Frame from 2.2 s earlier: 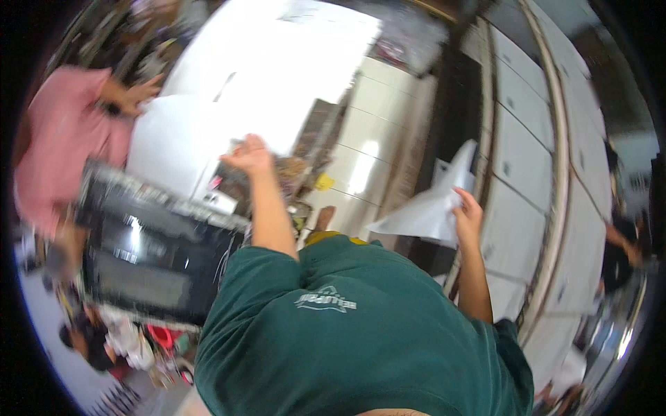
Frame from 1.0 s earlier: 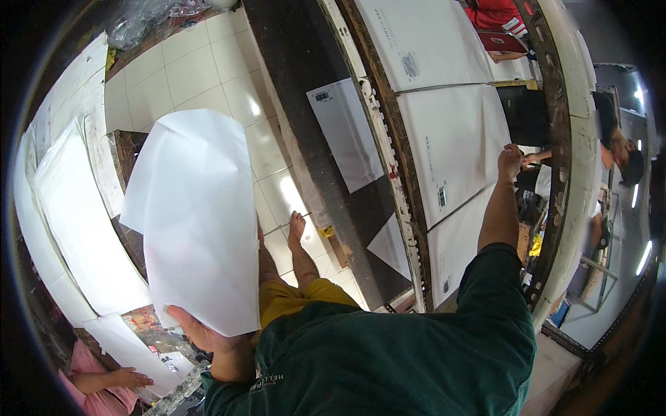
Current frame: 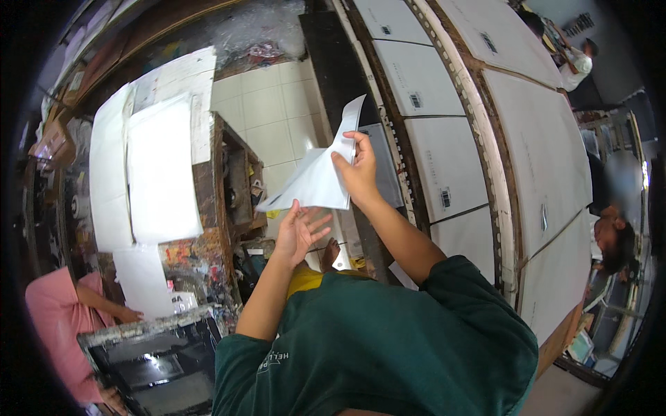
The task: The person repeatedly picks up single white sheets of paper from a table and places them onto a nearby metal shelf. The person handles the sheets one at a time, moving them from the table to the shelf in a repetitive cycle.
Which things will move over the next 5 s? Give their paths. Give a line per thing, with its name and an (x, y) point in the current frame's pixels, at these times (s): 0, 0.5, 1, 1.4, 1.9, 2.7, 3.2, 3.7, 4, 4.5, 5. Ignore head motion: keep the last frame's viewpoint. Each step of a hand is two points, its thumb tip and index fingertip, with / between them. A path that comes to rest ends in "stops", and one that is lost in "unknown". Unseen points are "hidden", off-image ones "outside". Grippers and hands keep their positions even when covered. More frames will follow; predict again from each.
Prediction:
white printed sheet: (317, 175) (330, 194) (317, 168) (299, 129) (303, 125) (309, 107) (323, 124) (355, 106) (395, 118) (367, 97) (451, 109)
white printed sheet: hidden hidden hidden hidden hidden hidden hidden (129, 268) (129, 268) (143, 219) (147, 201)
left hand: (294, 202)/(308, 208) (241, 215)/(250, 219) (207, 189)/(217, 190) (196, 181)/(207, 180) (212, 185)/(201, 189) (221, 166)/(213, 163) (218, 162)/(210, 158) (213, 167)/(204, 162) (230, 176)/(217, 172) (196, 197)/(183, 196) (159, 203)/(156, 206)
right hand: (336, 157)/(344, 136) (346, 201)/(338, 189) (338, 177)/(329, 161) (323, 135)/(313, 122) (345, 113)/(332, 99) (338, 124)/(331, 109) (339, 128)/(331, 113) (404, 105)/(409, 100) (426, 114)/(431, 106) (394, 85)/(391, 80) (502, 109)/(507, 106)

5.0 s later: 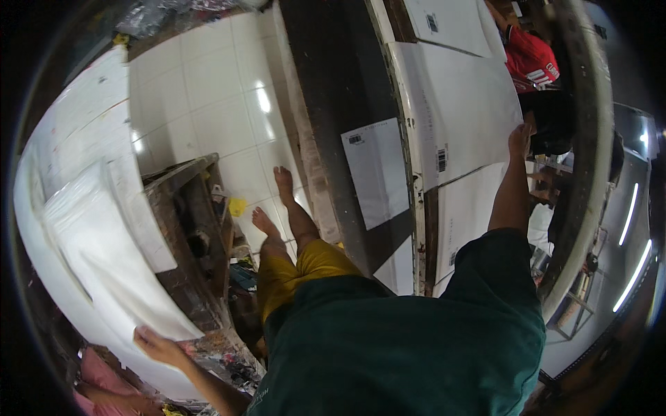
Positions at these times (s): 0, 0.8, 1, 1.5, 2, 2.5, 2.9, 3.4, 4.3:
white printed sheet: (458, 112) (463, 119) (456, 89) stops
white printed sheet: (114, 302) (111, 285) (130, 265) hidden (305, 81) (258, 18) (207, 100) outside (435, 35)
white printed sheet: hidden hidden hidden hidden hidden (157, 399) (138, 381) (39, 273) (51, 137)
left hand: (142, 329)/(138, 327) (93, 338)/(73, 331) (105, 304)/(76, 295) (282, 242)/(213, 216) (238, 327)/(212, 330) (168, 354)/(166, 381) (140, 348)/(132, 352) (65, 310)/(60, 299) unknown
right hand: (515, 128)/(520, 124) (514, 120)/(521, 115) (493, 83)/(499, 77) (206, 133)/(185, 107) outside outside (310, 2)/outside outside (500, 39)/(497, 28)

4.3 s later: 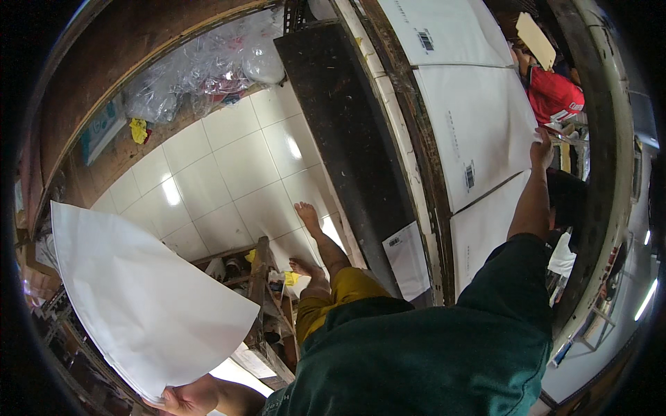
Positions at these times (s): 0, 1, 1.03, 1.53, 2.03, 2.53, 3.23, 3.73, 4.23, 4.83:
white printed sheet: (146, 307) (151, 344) (156, 348) (218, 254) (230, 172) (218, 128) (226, 228) (258, 235) (240, 297) (411, 34)
left hand: (158, 389)/(137, 380) (216, 308)/(191, 265) (234, 306)/(210, 267) (261, 342)/(233, 334) (250, 372)/(243, 371) (247, 389)/(243, 390) (244, 411)/outside (242, 414)/outside (194, 403)/(188, 404) (108, 350)/(95, 340)
right hand: (539, 142)/(538, 128) (251, 221)/(223, 183) (232, 253)/(205, 222) (245, 141)/(236, 137) (257, 14)/(206, 19) (250, 41)/(215, 29) (247, 120)/(215, 103) (282, 133)/(247, 117) (267, 224)/(231, 212) (510, 66)/(510, 61)

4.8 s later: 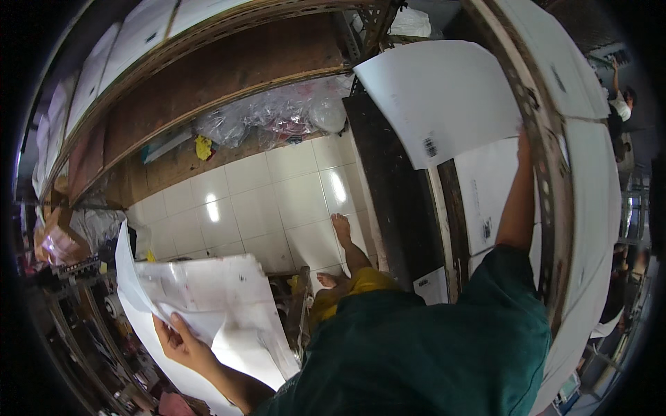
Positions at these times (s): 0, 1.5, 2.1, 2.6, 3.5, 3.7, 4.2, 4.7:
white printed sheet: (442, 99) (480, 113) stops
white printed sheet: (140, 286) (223, 198) (221, 184) (188, 157) (96, 109) hidden hidden hidden
white printed sheet: hidden hidden hidden hidden (182, 354) (172, 348) (124, 262) (105, 216)
left hand: (170, 316)/(156, 308) (209, 220)/(201, 212) (223, 211)/(213, 205) (205, 361)/(205, 378) (191, 365)/(195, 363) (157, 353)/(157, 352) (108, 272)/(110, 277) (95, 243)/(98, 250)
right hand: (521, 123)/(523, 118) (389, 77)/(390, 66) (221, 150)/(210, 154) (161, 148)/(149, 153) (83, 47)/(62, 82) unknown

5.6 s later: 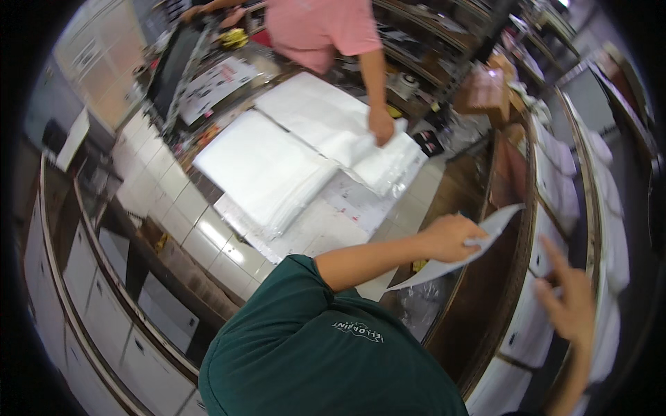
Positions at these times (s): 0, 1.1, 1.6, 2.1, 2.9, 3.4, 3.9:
white printed sheet: (458, 255) (453, 227) (434, 211) (428, 229) (449, 235) (451, 223) (468, 247)
left hand: (476, 249)/(483, 238) (295, 292)/(283, 289) (316, 350)/(308, 355) (275, 319)/(265, 319) (274, 275)/(280, 273) (276, 226)/(263, 224) (579, 253)/(582, 236)
right hand: (536, 286)/(547, 241) (474, 204)/(475, 194) (458, 199)/(456, 192) (448, 220)/(446, 215) (466, 231)/(465, 220) (455, 226)/(454, 216) (470, 255)/(471, 244)

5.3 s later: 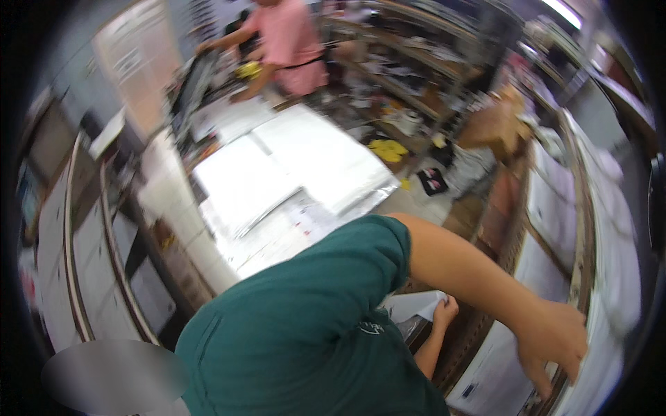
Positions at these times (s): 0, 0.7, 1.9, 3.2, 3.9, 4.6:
white printed sheet: (414, 306) (403, 283) (404, 285) (408, 286) (410, 290) (406, 271)
left hand: (538, 394)/(562, 380) (238, 308)/(226, 306) (277, 310)/(268, 308) (318, 287)/(317, 286) (334, 303)/(336, 304) (342, 298)/(338, 294)
right hand: (442, 301)/(446, 291) (408, 278)/(410, 271) (418, 294)/(420, 284) (411, 289)/(411, 278) (420, 290)/(419, 280) (424, 275)/(422, 265)

